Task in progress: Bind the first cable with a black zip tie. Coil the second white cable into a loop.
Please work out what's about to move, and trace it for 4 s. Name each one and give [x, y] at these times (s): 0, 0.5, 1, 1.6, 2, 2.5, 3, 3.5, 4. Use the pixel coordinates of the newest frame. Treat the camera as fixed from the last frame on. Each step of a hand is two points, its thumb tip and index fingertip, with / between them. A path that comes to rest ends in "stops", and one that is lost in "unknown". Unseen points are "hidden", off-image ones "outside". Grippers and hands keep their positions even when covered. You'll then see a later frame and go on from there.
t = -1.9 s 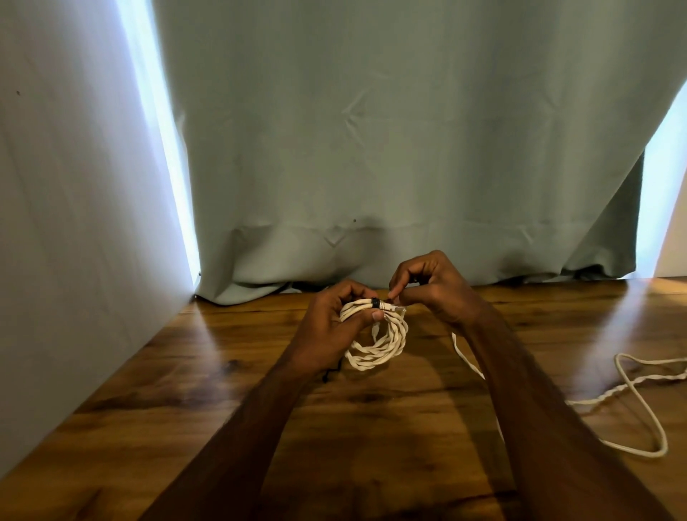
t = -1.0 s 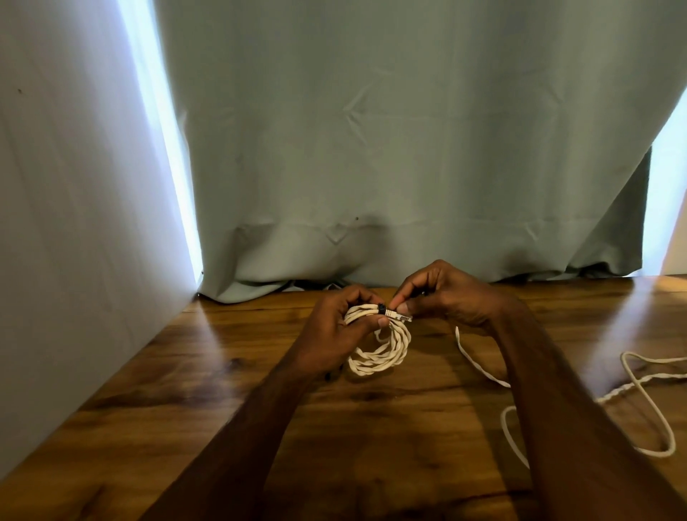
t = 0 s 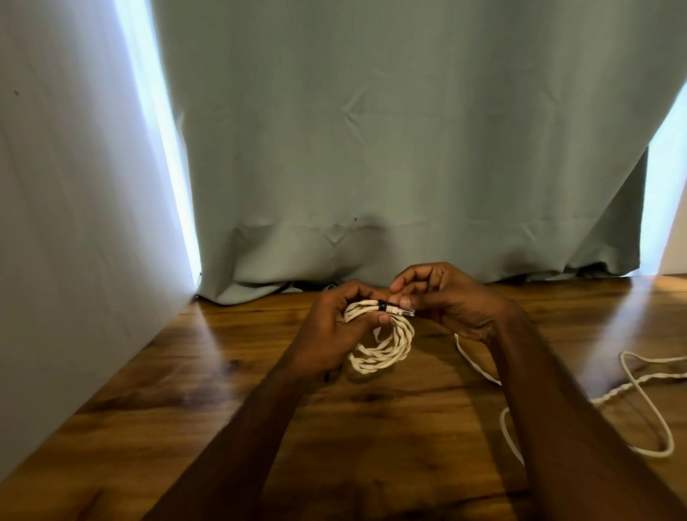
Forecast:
coiled white cable: [381, 337] [379, 338] [378, 339] [355, 320] [356, 322] [341, 331] [247, 363] [185, 395] [191, 394]
black zip tie: [382, 305] [380, 304] [378, 306] [357, 298] [345, 294] [333, 304] [245, 333] [195, 375] [197, 374]
left hand: [388, 314]/[386, 302] [385, 314]/[382, 300] [385, 315]/[379, 305] [346, 291]/[345, 295] [336, 287]/[339, 287] [316, 296]/[321, 301] [200, 321]/[212, 334] [140, 323]/[151, 343] [318, 330]/[308, 355]
right hand: [400, 307]/[390, 293] [389, 303]/[398, 278] [383, 305]/[398, 274] [353, 298]/[352, 285] [354, 298]/[353, 288] [341, 308]/[341, 298] [253, 338]/[255, 326] [194, 371]/[214, 371] [325, 336]/[332, 352]

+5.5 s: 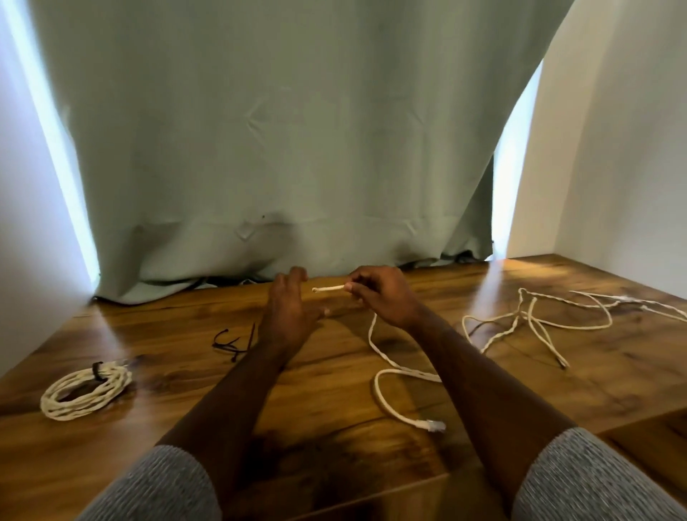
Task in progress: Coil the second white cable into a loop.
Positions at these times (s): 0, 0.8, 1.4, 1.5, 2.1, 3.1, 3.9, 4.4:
twisted white cable: [496, 337] [494, 322] [458, 261] [436, 253] [438, 292] [395, 254] [396, 300] [386, 304]
left hand: [329, 307]/[311, 279] [370, 314]/[372, 318] [308, 238]/[313, 255] [327, 240]/[331, 258] [320, 276]/[333, 278] [291, 261]/[294, 254] [304, 278]/[306, 300] [300, 280]/[300, 301]
right hand: [348, 284]/[345, 287] [380, 311]/[371, 304] [465, 311]/[463, 299] [431, 292]/[434, 262] [356, 286]/[357, 259] [299, 331]/[311, 328] [305, 282]/[302, 298] [316, 280]/[309, 291]

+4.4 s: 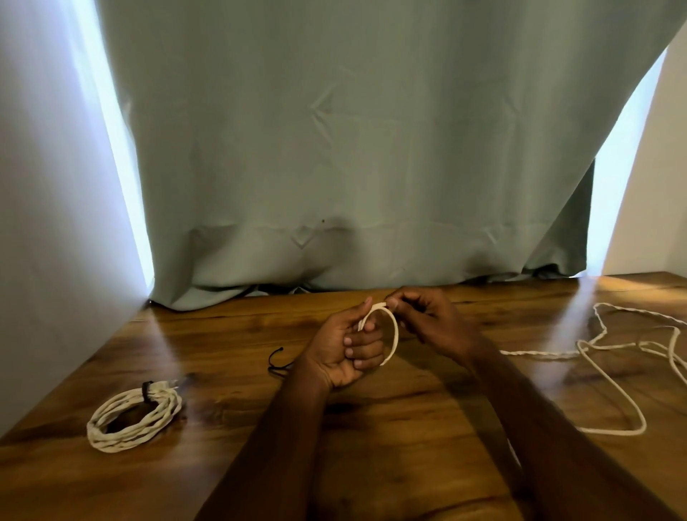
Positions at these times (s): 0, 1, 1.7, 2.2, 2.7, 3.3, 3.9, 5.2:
twisted white cable: [521, 353] [496, 316] [514, 349] [385, 321] [382, 311] [346, 300] [341, 292] [389, 321]
left hand: [374, 299]/[376, 327] [366, 294]/[370, 281] [395, 313]/[391, 339] [370, 295]/[377, 322] [359, 281]/[368, 306] [338, 274]/[347, 266] [330, 264]/[334, 250] [391, 302]/[396, 319]
right hand: [390, 300]/[382, 313] [378, 358]/[377, 356] [386, 307]/[378, 321] [388, 291]/[378, 307] [389, 278]/[380, 306] [375, 351]/[382, 341] [373, 362]/[375, 353] [396, 297]/[392, 295]

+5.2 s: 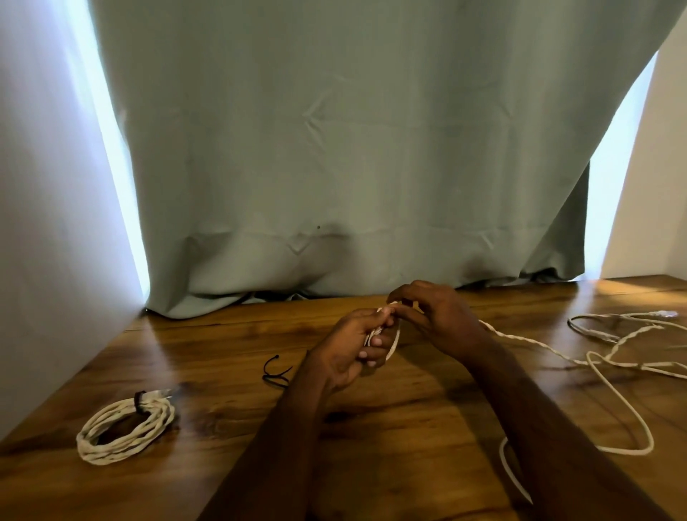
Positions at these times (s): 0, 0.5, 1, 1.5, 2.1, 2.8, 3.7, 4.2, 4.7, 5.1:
twisted white cable: [384, 328] [379, 318] [367, 301] [352, 304] [330, 303] [349, 304] [380, 321] [370, 311] [355, 293] [338, 281]
smooth white cable: [594, 365] [594, 365] [594, 365] [594, 365] [594, 365] [594, 365] [540, 332] [528, 361] [533, 357] [536, 344]
left hand: [386, 308]/[391, 325] [370, 290]/[366, 316] [359, 284]/[371, 312] [325, 278]/[337, 301] [317, 275]/[327, 275] [367, 297]/[365, 315] [362, 284]/[371, 315] [348, 281]/[360, 300] [343, 277]/[363, 270] [331, 267]/[342, 257]
right hand: [391, 302]/[387, 300] [390, 288]/[379, 301] [378, 280]/[370, 302] [384, 298]/[381, 320] [367, 359]/[372, 346] [378, 330]/[379, 324] [383, 290]/[376, 306] [400, 296]/[391, 308] [376, 339]/[379, 335] [396, 310]/[393, 320]

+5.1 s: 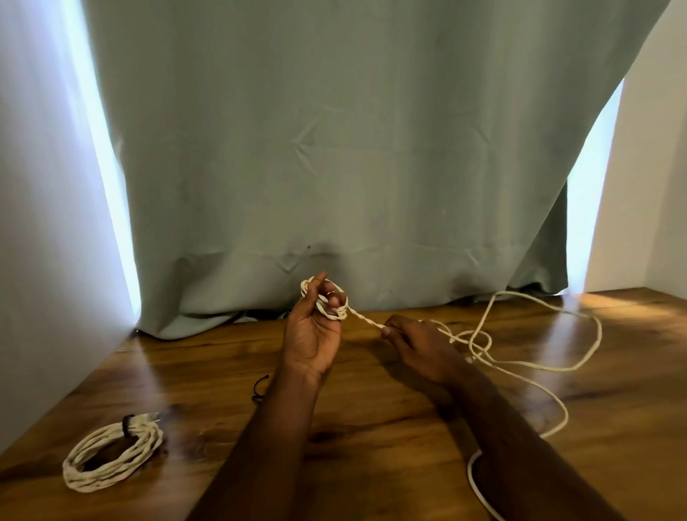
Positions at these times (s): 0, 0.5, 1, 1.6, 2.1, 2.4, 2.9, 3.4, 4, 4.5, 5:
twisted white cable: [326, 300] [378, 282] [360, 264] [349, 218] [316, 216] [321, 218] [343, 301] [352, 341] [359, 344] [357, 328] [357, 333]
smooth white cable: [510, 365] [510, 365] [532, 357] [538, 348] [527, 348] [481, 383] [472, 369] [483, 378] [535, 347] stops
left hand: [319, 287]/[330, 276] [397, 292]/[393, 287] [378, 268]/[369, 277] [361, 215]/[355, 230] [327, 212]/[325, 225] [333, 213]/[330, 227] [342, 295]/[350, 310] [352, 331]/[361, 342] [353, 331]/[362, 348] [347, 313]/[359, 331] [340, 300]/[372, 316]
right hand: [383, 328]/[381, 337] [393, 343]/[386, 337] [421, 326]/[431, 328] [420, 325]/[413, 321] [425, 328]/[410, 316] [440, 305]/[437, 305] [438, 235]/[465, 245] [475, 315]/[475, 281] [406, 280]/[431, 290] [403, 309]/[419, 299] [365, 336]/[362, 312]

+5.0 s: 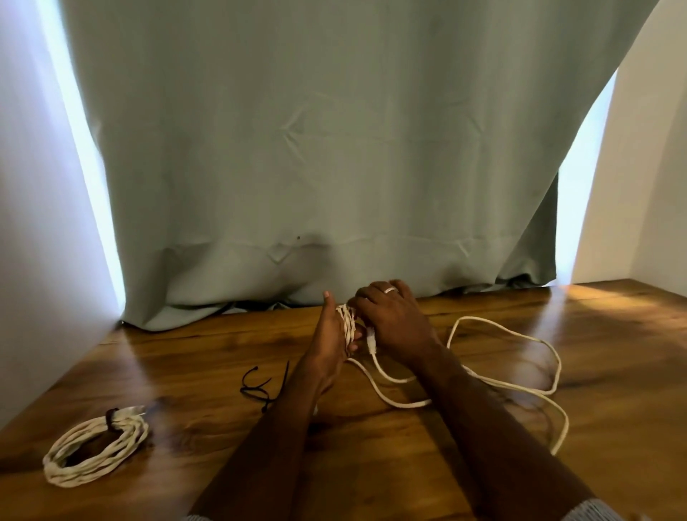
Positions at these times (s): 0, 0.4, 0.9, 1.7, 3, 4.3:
twisted white cable: [347, 324] [358, 328] [367, 336] [358, 324] [298, 309] [362, 335]
left hand: [330, 292]/[362, 308] [348, 289]/[380, 313] [356, 301]/[358, 328] [344, 293]/[348, 319] [297, 294]/[299, 291] [349, 297]/[362, 330]
right hand: [354, 328]/[352, 304] [364, 312]/[352, 297] [366, 301]/[362, 317] [368, 295]/[357, 305] [349, 365]/[337, 361] [364, 300]/[365, 303]

